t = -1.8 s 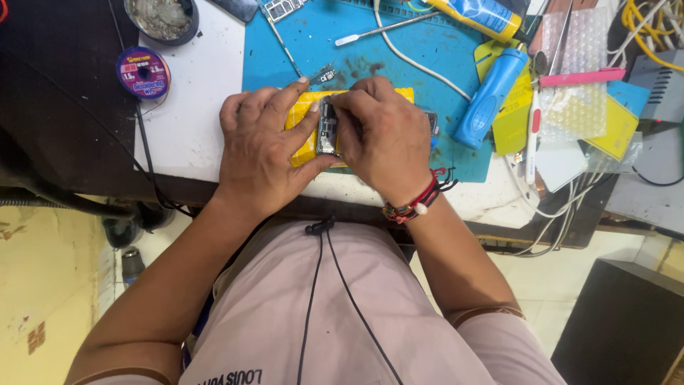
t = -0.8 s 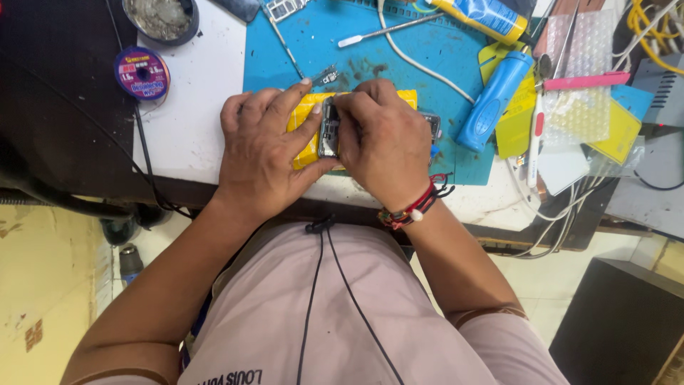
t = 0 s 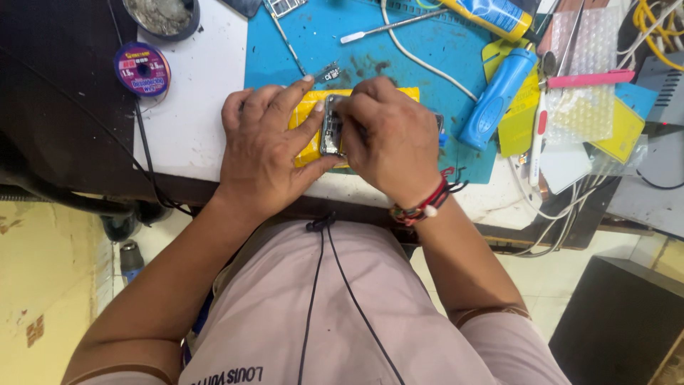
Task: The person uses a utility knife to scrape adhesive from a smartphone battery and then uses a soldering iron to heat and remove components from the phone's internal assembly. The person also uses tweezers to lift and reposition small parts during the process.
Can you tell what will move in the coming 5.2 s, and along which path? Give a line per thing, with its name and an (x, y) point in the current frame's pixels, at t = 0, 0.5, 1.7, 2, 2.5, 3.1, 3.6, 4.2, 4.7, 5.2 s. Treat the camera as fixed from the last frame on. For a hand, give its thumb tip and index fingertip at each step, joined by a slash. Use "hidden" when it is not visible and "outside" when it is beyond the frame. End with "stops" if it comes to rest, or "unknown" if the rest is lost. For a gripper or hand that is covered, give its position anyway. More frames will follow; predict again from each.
blue utility knife: (442, 139) (435, 154) (440, 150) (438, 162) (441, 158) (440, 154) (453, 153) (443, 165) hidden hidden
left hand: (337, 166)/(321, 110) (335, 165)/(321, 110) (333, 164)/(323, 111) (332, 164)/(324, 108) (336, 164)/(335, 110) (335, 166)/(335, 110) (337, 167)/(334, 119) (340, 171)/(333, 138) stops
right hand: (342, 117)/(338, 108) (345, 121)/(338, 109) (341, 156)/(335, 146) (339, 153)/(337, 142) (342, 152)/(338, 143) (344, 163)/(338, 151) (353, 154)/(350, 145) (352, 118)/(348, 108) (350, 120)/(346, 109) (353, 119)/(354, 108)

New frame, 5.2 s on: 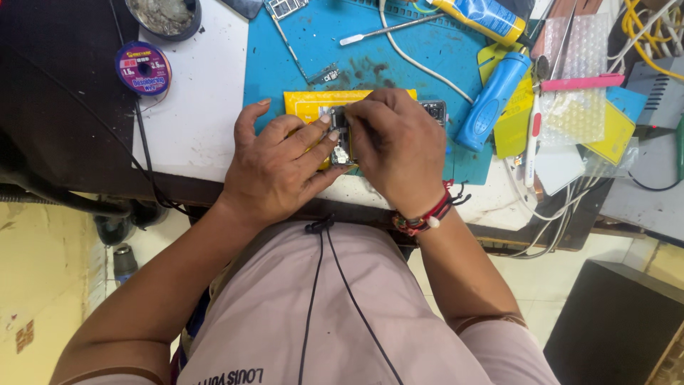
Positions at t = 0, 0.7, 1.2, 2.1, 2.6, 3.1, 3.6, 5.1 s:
blue utility knife: hidden (438, 159) (437, 161) (465, 171) (456, 74) stops
blue-handled soldering iron tool: (494, 101) (494, 101) (494, 101) (494, 101) (507, 84) (526, 133) (403, 189) (400, 193)
left hand: (341, 172)/(331, 139) (342, 172)/(332, 139) (340, 174)/(331, 139) (350, 169)/(349, 103) (347, 181)/(325, 126) (351, 178)/(323, 123) (347, 179)/(326, 130) (345, 175)/(328, 131)
right hand: (351, 119)/(352, 108) (344, 119)/(346, 110) (345, 117)/(347, 109) (389, 121)/(395, 109) (478, 84)/(532, 67) (557, 127)/(536, 108) (390, 209)/(414, 171) (389, 203)/(411, 177)

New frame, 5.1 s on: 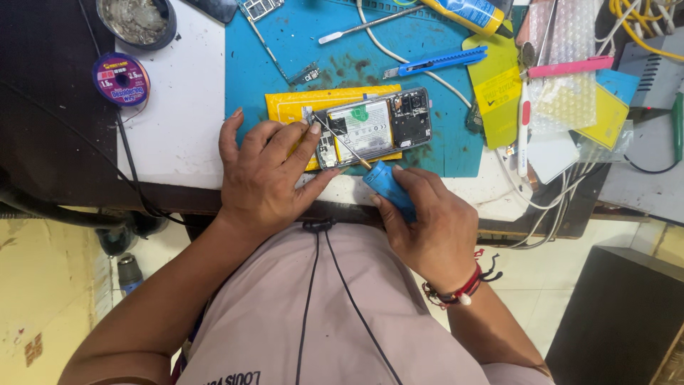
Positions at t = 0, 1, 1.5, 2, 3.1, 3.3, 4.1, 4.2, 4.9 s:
blue-handled soldering iron tool: (389, 188) (395, 179) (412, 147) (413, 106) (417, 84) (435, 90) (503, 105) (500, 106) (532, 110)
right hand: (378, 199)/(397, 171) (390, 191)/(400, 161) (414, 170)/(416, 138) (432, 124)/(418, 94) (438, 104)/(419, 73) (452, 107)/(438, 75) (521, 123)/(509, 91) (516, 124)/(506, 91) (515, 127)/(539, 98)

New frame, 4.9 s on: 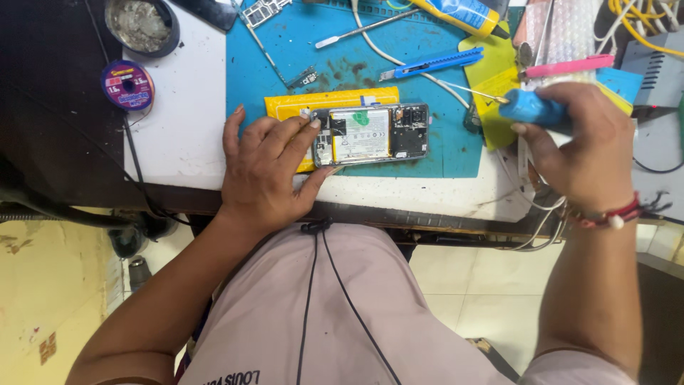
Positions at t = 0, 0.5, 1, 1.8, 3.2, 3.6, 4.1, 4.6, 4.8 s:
opened smartphone: (370, 134) (373, 136) (373, 136) (344, 137) stops
blue-handled soldering iron tool: (531, 109) (423, 216) (485, 195) (450, 189) (419, 200) stops
left hand: (329, 173)/(313, 126) (349, 224)/(351, 211) (235, 152)/(233, 157) (344, 177)/(339, 119) (353, 182)/(325, 129) (352, 183)/(325, 129) (351, 183)/(326, 131) (352, 183)/(333, 128) (364, 179)/(361, 138)
right hand: (514, 127)/(537, 97) (418, 233)/(429, 200) (470, 205)/(491, 179) (438, 198)/(461, 181) (405, 201)/(431, 187) stops

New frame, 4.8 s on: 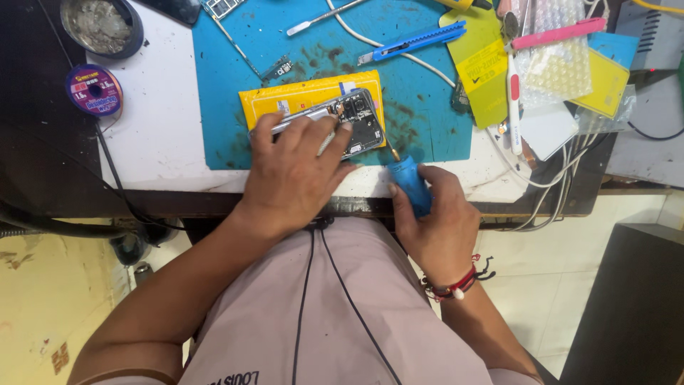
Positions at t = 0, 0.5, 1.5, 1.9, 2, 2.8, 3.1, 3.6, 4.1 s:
blue-handled soldering iron tool: (410, 185) (504, 87) (504, 113) stops
metal tweezers: (528, 16) (528, 16) (474, 108) (456, 138) (455, 141) (371, 149) (361, 150) (402, 136) (408, 126)
left hand: (351, 169)/(345, 126) (337, 171)/(312, 114) (325, 169)/(303, 117) (325, 170)/(306, 121) (326, 171)/(306, 122) (327, 172)/(310, 125) stops
right hand: (399, 186)/(424, 169) (444, 104)/(468, 88) outside (427, 118)/(437, 101) (418, 121)/(427, 104) (340, 129)/(344, 120) (334, 127)/(335, 117) (359, 113)/(359, 107) (366, 107)/(367, 102)

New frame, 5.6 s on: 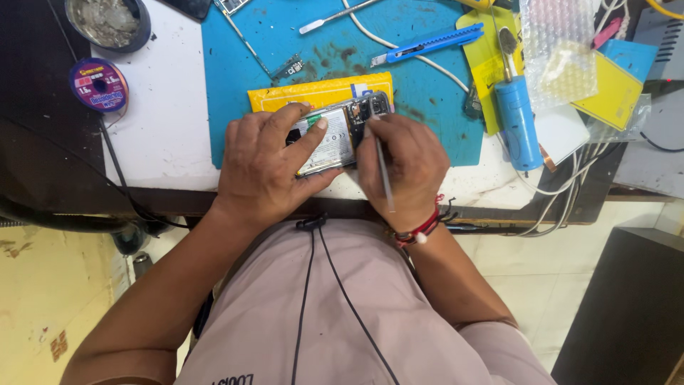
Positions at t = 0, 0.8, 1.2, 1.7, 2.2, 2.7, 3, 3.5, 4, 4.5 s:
metal tweezers: (382, 158) (415, 152) (405, 157) (408, 159) (403, 155) (406, 162) (407, 168) (418, 156) (408, 155) (416, 130)
right hand: (367, 133)/(371, 122) (397, 124)/(405, 120) (389, 126)/(393, 119) (394, 131)/(398, 126) (387, 129)/(393, 123) (392, 135)/(399, 128) (393, 138)/(399, 132) (393, 132)/(399, 123) (392, 132)/(398, 123) (397, 119)/(404, 103)

